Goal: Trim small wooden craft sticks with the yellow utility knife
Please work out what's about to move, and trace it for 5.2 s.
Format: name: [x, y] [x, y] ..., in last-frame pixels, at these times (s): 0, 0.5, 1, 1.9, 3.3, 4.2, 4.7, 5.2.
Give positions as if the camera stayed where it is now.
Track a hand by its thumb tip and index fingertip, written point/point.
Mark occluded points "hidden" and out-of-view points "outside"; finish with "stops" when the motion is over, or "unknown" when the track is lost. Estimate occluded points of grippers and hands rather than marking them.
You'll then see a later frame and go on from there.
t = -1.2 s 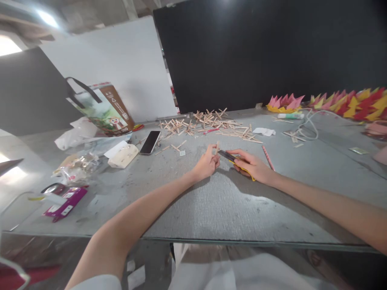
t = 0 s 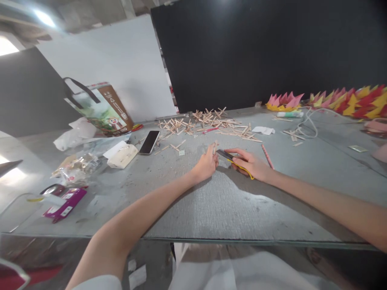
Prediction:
small wooden craft stick: [215, 149] [216, 149] [215, 149] [204, 145] [217, 145] [217, 146] [219, 149] [216, 147]
left hand: [217, 156]/[218, 146] [217, 157]/[219, 147] [216, 155]/[219, 146] [208, 148]/[208, 144] [219, 150]/[219, 158] [218, 153]/[219, 158] [219, 159]/[221, 160] [218, 155]/[220, 155]

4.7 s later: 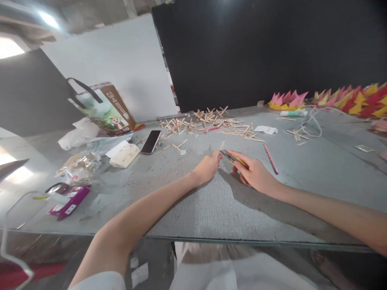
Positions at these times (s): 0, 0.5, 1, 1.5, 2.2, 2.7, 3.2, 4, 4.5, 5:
left hand: [221, 159]/[223, 160] [220, 155]/[222, 155] [220, 150]/[219, 154] [220, 149]/[218, 155] stops

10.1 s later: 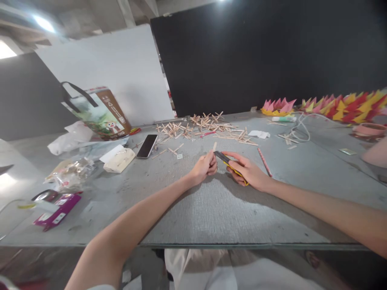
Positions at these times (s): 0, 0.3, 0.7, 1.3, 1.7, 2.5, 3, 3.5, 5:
yellow and black utility knife: [230, 166] [230, 166] [230, 166] [230, 165] [230, 161] [229, 162] [233, 156] [229, 165] [244, 160]
small wooden craft stick: [213, 150] [214, 150] [214, 153] [212, 153] [212, 155] [213, 156] [219, 163] stops
white tissue: [112, 153] [112, 153] [112, 153] [112, 153] [112, 153] [112, 153] [112, 153] hidden [246, 202]
left hand: [215, 149]/[210, 164] [216, 149]/[216, 162] [216, 151]/[212, 155] [214, 153]/[214, 153] [215, 153]/[214, 155] [217, 156]/[214, 154] [204, 151]/[204, 144] unknown
right hand: [228, 162]/[221, 154] [228, 162]/[222, 153] [227, 162]/[222, 154] [228, 161]/[223, 154] [229, 160]/[224, 153] [228, 161]/[224, 154] [233, 159]/[229, 160] [235, 156]/[232, 156] [257, 190]/[248, 201]

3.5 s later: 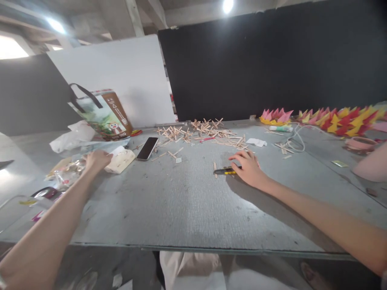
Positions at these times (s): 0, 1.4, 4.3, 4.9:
yellow and black utility knife: [226, 171] [236, 169] stops
white tissue: hidden [238, 208] [183, 195] [215, 199]
right hand: [232, 163]/[229, 162] [249, 197]/[241, 207] [212, 231]/[184, 184] [223, 187]/[203, 196]

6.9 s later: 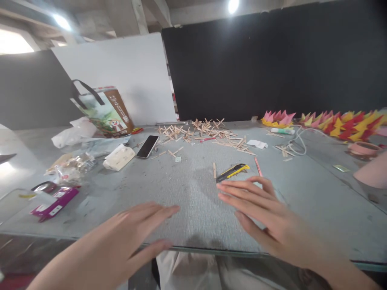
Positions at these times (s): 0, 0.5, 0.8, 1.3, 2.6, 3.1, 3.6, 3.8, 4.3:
small wooden craft stick: [215, 171] [215, 171] [212, 167] [212, 168] [211, 163] stops
right hand: [242, 215]/[219, 198] [231, 175]/[225, 169] [232, 175]/[229, 174] [232, 172]/[231, 168] [231, 174]/[222, 166] [230, 176]/[221, 166] [228, 174]/[221, 168] stops

